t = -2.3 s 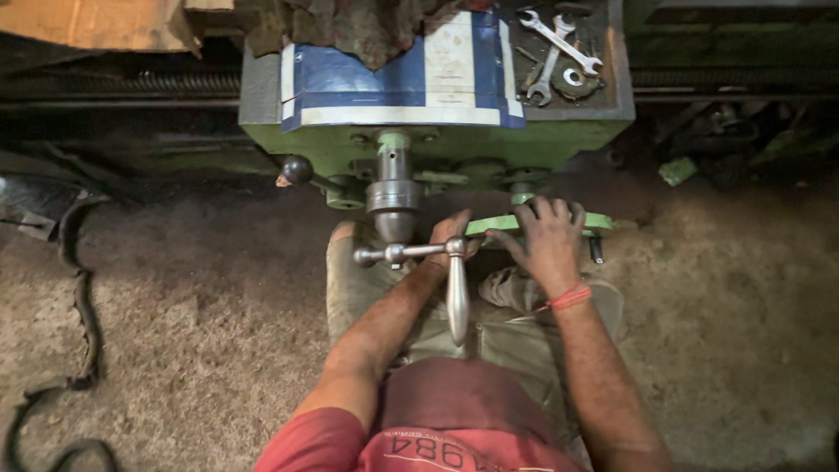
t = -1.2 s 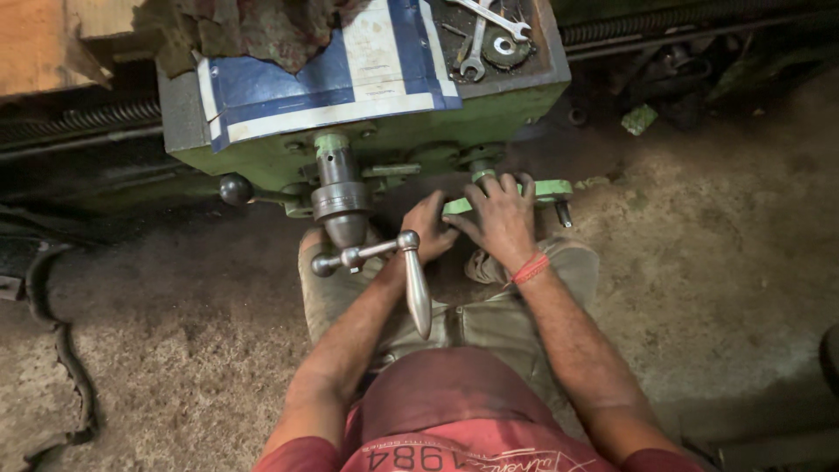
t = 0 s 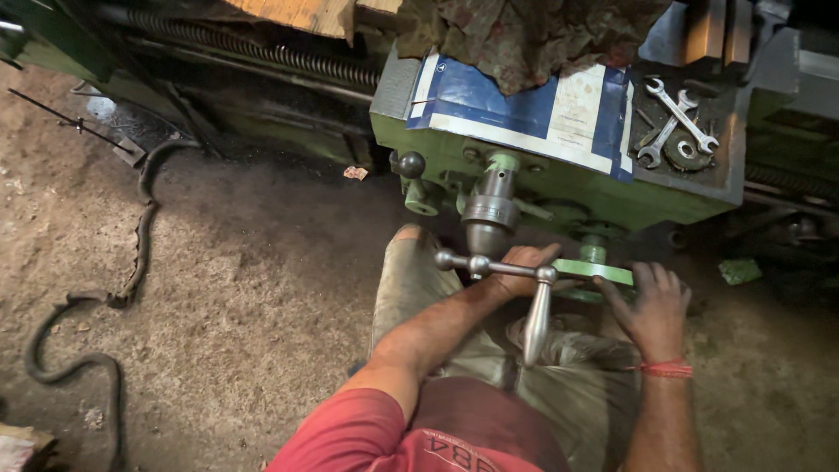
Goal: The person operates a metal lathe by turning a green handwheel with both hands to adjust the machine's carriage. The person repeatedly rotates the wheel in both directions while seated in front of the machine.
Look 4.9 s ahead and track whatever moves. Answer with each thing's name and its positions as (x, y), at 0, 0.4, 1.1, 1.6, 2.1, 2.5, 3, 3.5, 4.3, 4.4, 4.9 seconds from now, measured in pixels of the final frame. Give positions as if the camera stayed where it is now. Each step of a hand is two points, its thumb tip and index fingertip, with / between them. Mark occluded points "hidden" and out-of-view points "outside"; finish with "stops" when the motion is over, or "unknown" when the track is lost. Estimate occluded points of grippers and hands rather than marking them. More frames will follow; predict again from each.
green handwheel: (606, 274) (604, 273) (597, 271) (593, 272) (594, 271) (601, 276) (596, 275) (586, 274) (580, 274) stops
left hand: (567, 284)/(556, 253) (568, 284)/(550, 257) (557, 278)/(552, 248) (550, 277)/(540, 250) (536, 270)/(528, 252) (548, 282)/(550, 244) (536, 273)/(546, 243) (541, 275)/(542, 247) (535, 276)/(532, 250) stops
right hand: (599, 284)/(629, 268) (595, 283)/(633, 267) (583, 279)/(616, 262) (573, 277)/(608, 261) (564, 273)/(600, 257) (557, 270)/(594, 250) (547, 271)/(590, 242) (577, 282)/(625, 267) (571, 281)/(619, 268) stops

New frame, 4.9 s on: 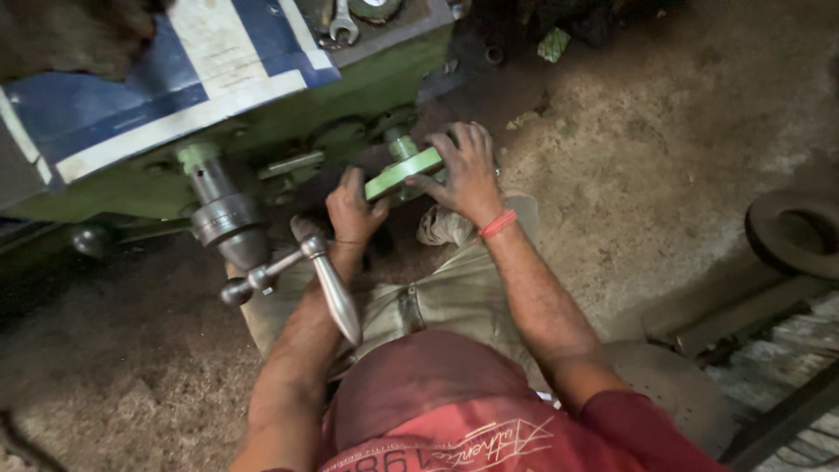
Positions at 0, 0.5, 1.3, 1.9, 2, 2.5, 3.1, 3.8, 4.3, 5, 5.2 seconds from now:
left hand: (387, 196)/(365, 179) (393, 193)/(372, 178) (393, 192)/(372, 179) (393, 192)/(373, 179) (394, 191)/(373, 178) (398, 184)/(372, 167) (393, 187)/(368, 159) (385, 190)/(361, 175) (384, 189)/(362, 178) (384, 191)/(363, 175) (385, 190)/(360, 167)
right hand: (408, 181)/(431, 137) (411, 179)/(433, 141) (411, 179)/(432, 140) (410, 179)/(431, 139) (412, 179)/(432, 140) (415, 172)/(432, 134) (409, 177)/(431, 142) (398, 186)/(420, 146) (396, 187)/(419, 146) (396, 186)/(416, 143) (394, 182)/(412, 140)

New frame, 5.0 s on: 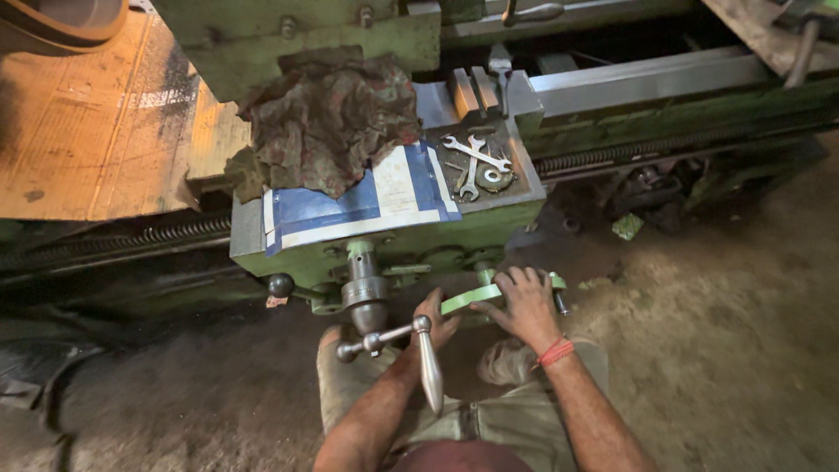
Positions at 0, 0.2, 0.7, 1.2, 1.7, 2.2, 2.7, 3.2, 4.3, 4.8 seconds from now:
right hand: (474, 309)/(498, 278) (474, 305)/(496, 275) outside unknown

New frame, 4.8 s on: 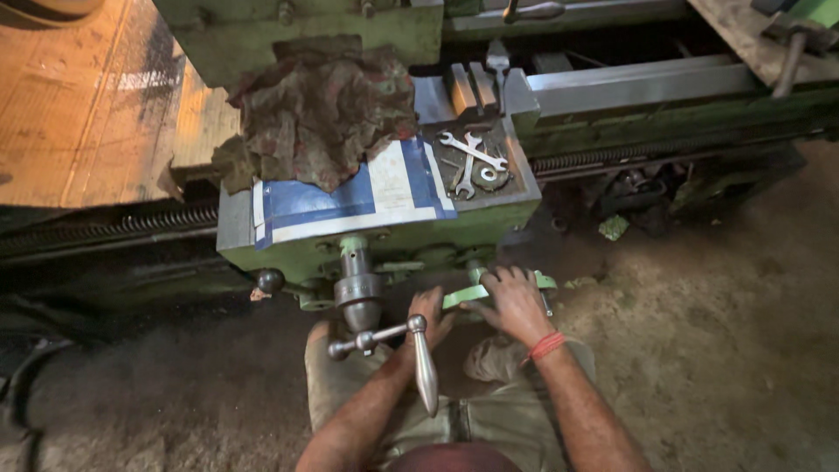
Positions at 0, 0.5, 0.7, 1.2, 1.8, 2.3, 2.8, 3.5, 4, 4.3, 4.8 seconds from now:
right hand: (464, 307)/(483, 280) (463, 307)/(482, 281) (463, 307)/(483, 282) (461, 307)/(482, 281) (458, 308)/(478, 281) (456, 308)/(475, 279) (454, 307)/(473, 279) (451, 309)/(472, 281) stops

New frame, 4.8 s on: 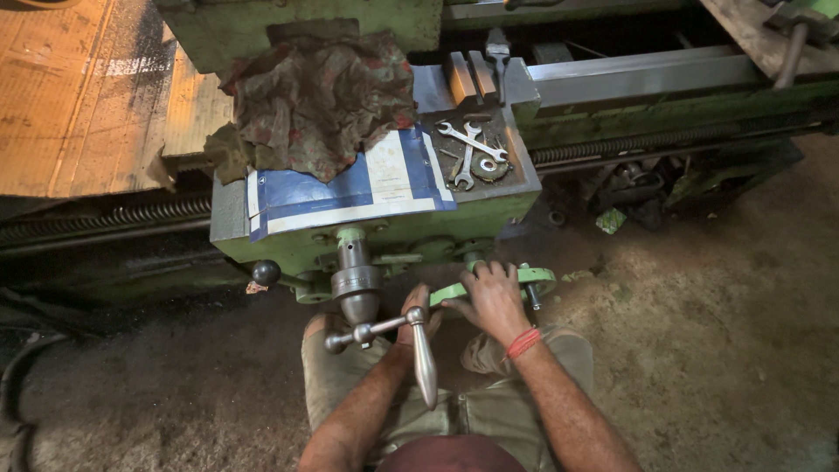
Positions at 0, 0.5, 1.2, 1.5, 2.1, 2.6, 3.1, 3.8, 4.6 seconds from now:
left hand: (443, 305)/(433, 293) (442, 307)/(433, 294) (443, 300)/(433, 294) (442, 298)/(435, 292) (432, 286)/(432, 290) (439, 309)/(429, 295) (438, 306)/(418, 281) (433, 313)/(425, 292) (434, 313)/(412, 286)
right hand: (445, 303)/(465, 278) (443, 304)/(462, 279) (447, 303)/(467, 277) (450, 302)/(467, 277) (446, 304)/(462, 277) (437, 306)/(455, 283) (432, 308)/(448, 288) (430, 313)/(445, 291) (449, 306)/(465, 282)

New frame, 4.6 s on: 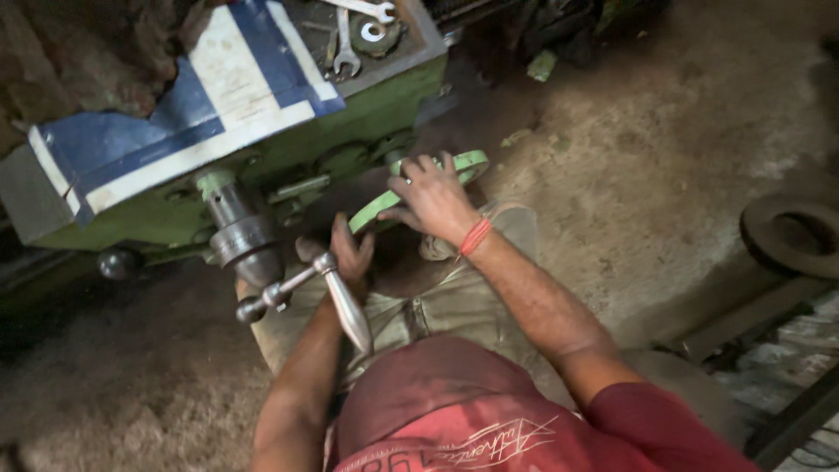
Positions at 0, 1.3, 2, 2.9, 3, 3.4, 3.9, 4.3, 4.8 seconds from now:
left hand: (375, 224)/(342, 203) (373, 219)/(361, 205) stops

